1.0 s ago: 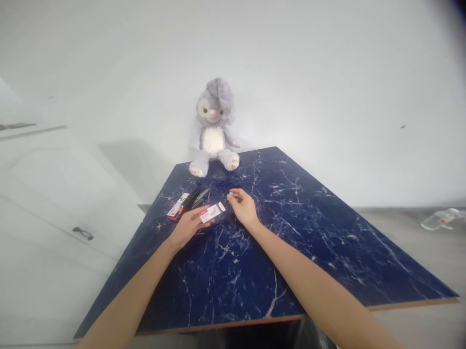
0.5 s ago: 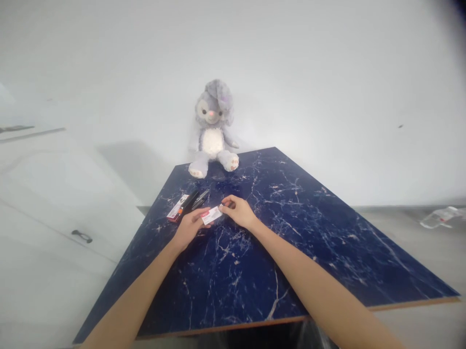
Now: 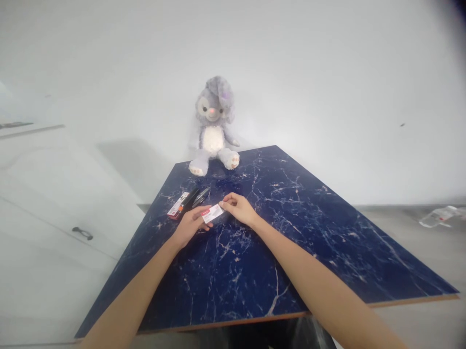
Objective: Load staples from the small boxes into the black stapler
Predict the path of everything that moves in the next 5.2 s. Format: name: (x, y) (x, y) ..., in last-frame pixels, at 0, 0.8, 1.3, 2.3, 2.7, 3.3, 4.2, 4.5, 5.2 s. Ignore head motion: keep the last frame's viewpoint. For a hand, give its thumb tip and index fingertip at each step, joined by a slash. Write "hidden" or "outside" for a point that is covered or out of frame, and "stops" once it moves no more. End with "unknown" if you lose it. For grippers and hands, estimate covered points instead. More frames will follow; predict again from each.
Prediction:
small red and white staple box: (213, 213) (202, 207) (187, 230) (187, 230) (187, 230) (187, 230) (187, 230) (187, 230) (197, 231)
small red and white staple box: (175, 208) (175, 208) (177, 208) (181, 209) (180, 206) (180, 205) (172, 206) (192, 213) (198, 221)
left hand: (210, 213)/(211, 206) (199, 209)/(203, 200) (181, 203)/(179, 198) (192, 219)/(189, 208) (192, 218)/(184, 196) (192, 217)/(183, 198) (174, 205)/(177, 199) (189, 210)/(194, 208) (193, 209)/(192, 196)
right hand: (221, 203)/(223, 203) (223, 200)/(219, 197) (204, 199)/(203, 181) (208, 197)/(205, 187) (206, 199)/(201, 191) (206, 199)/(203, 186) (199, 206)/(204, 184) (205, 199)/(204, 189) (197, 241)/(199, 227)

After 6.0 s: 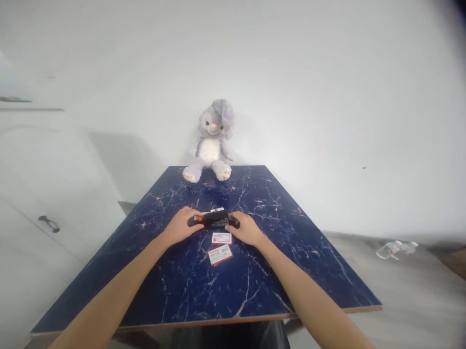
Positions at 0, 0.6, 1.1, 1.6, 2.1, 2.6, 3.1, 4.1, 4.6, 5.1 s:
small red and white staple box: (220, 255) (220, 255) (220, 255) (220, 255) (223, 229) (218, 221) (211, 218) (212, 218) (214, 222) (218, 225)
left hand: (202, 224)/(202, 218) (202, 224)/(200, 218) (197, 220)/(196, 215) (199, 217)/(202, 210) (217, 231)/(217, 227) (214, 226)/(215, 223) (206, 218)/(207, 221) (206, 219)/(200, 216) (211, 225)/(211, 217) (214, 233)/(214, 221)
right hand: (228, 227)/(228, 219) (226, 223)/(227, 221) (247, 218)/(244, 209) (218, 265)/(213, 251) (223, 224)/(220, 221) (227, 229)/(219, 215) (229, 226)/(223, 219) (232, 216)/(232, 213) (232, 220)/(233, 219) (231, 221)/(231, 221)

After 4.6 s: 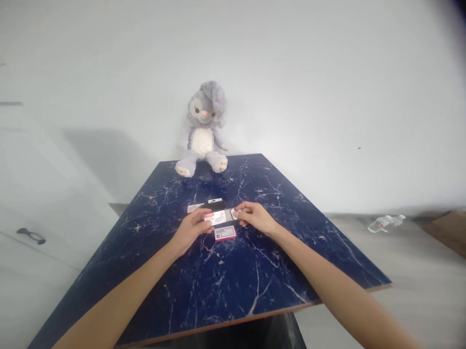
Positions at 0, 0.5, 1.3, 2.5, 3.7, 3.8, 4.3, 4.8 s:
black stapler with orange button: (214, 207) (214, 207) (214, 207) (214, 207) (215, 214) (217, 217) stops
small red and white staple box: (216, 218) (220, 222) (221, 225) (215, 217) (226, 249) stops
left hand: (212, 223)/(211, 213) (217, 231)/(215, 218) (219, 232)/(219, 220) (216, 226)/(211, 216) (203, 221)/(207, 208) (204, 223)/(209, 210) stops
right hand: (235, 214)/(235, 213) (234, 216)/(234, 215) (233, 220)/(230, 222) (236, 219)/(226, 211) (240, 213)/(235, 208) (239, 217)/(234, 213) (238, 222)/(234, 219) (240, 222)/(233, 221)

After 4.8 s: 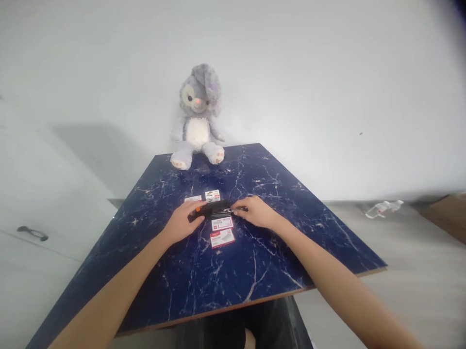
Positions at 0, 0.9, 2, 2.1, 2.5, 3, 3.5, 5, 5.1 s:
black stapler with orange button: (211, 210) (211, 210) (211, 207) (211, 208) (213, 209) (218, 205) (221, 199) stops
small red and white staple box: (222, 238) (222, 238) (222, 238) (222, 238) (222, 238) (222, 238) (222, 238) (211, 213) (211, 213)
small red and white staple box: (222, 223) (222, 223) (222, 223) (222, 223) (222, 223) (222, 223) (222, 223) (227, 236) (227, 235)
small red and white staple box: (193, 199) (193, 199) (193, 199) (193, 199) (193, 199) (193, 199) (193, 199) (212, 223) (213, 222)
left hand: (202, 216)/(206, 203) (201, 217)/(206, 203) (204, 217)/(204, 202) (205, 218)/(206, 203) (208, 220)/(208, 206) (215, 216)/(214, 200) (216, 223)/(218, 211) (211, 225)/(213, 212) (212, 227)/(214, 212)
right hand: (237, 211)/(230, 211) (237, 211)/(234, 214) (241, 208)/(235, 197) (239, 210)/(233, 198) (237, 215)/(229, 200) (233, 210)/(231, 191) (227, 213)/(230, 185) (235, 252)/(228, 228) (234, 250)/(228, 227)

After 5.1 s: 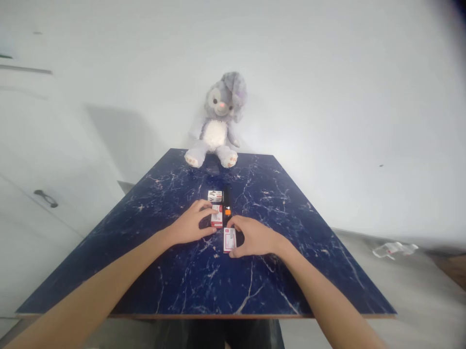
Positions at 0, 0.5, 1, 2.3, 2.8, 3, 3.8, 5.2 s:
small red and white staple box: (229, 239) (218, 233) (210, 211) (213, 208) (213, 208) (213, 208) (213, 209) (216, 210)
left hand: (214, 229)/(218, 214) (213, 223)/(217, 201) (213, 223)/(216, 198) (209, 198)/(212, 193) (208, 200)/(207, 193) (204, 193)/(209, 194) (214, 226)/(220, 195) (215, 225)/(209, 185)
right hand: (233, 257)/(230, 232) (225, 249)/(222, 225) (221, 223)/(217, 206) (229, 216)/(227, 209) (231, 218)/(227, 214) (230, 216)/(227, 213) (225, 221)/(226, 201) (226, 224)/(231, 198)

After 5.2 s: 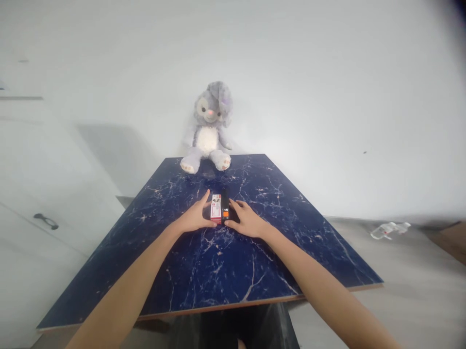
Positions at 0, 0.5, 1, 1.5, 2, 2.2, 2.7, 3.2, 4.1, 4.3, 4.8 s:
black stapler with orange button: (225, 206) (242, 195) (285, 183) (287, 184) (285, 187) (285, 187) (285, 187) (284, 183) (276, 183) (261, 188) (218, 194)
small red and white staple box: (216, 219) (236, 212) (278, 193) (277, 195) (280, 196) (282, 196) (282, 196) (276, 196) (269, 197) (258, 203) (216, 211)
small red and white staple box: (216, 211) (235, 205) (277, 188) (277, 190) (280, 190) (280, 190) (280, 190) (276, 189) (268, 190) (256, 197) (213, 204)
small red and white staple box: (216, 223) (237, 215) (280, 196) (278, 199) hidden hidden hidden (277, 200) (270, 201) (259, 208) (216, 215)
small white box with black picture: (216, 199) (233, 194) (273, 182) (273, 183) (272, 183) (272, 183) (272, 183) (272, 183) (264, 183) (249, 189) (207, 196)
left hand: (216, 225)/(207, 189) (237, 218)/(221, 185) (282, 200)/(268, 174) (273, 208)/(272, 189) (227, 206)/(226, 196) (227, 206)/(226, 196) (226, 200)/(229, 199) (221, 201)/(224, 202) (221, 201)/(223, 197) (186, 199)/(188, 198) (210, 226)/(199, 193)
right hand: (227, 223)/(228, 199) (240, 201)/(244, 196) (283, 185)/(289, 183) (288, 184)/(293, 178) (255, 198)/(256, 192) (255, 199)/(255, 197) (259, 193)/(257, 188) (287, 187)/(289, 186) (276, 190)/(276, 187) (264, 195)/(263, 190) (219, 201)/(219, 195)

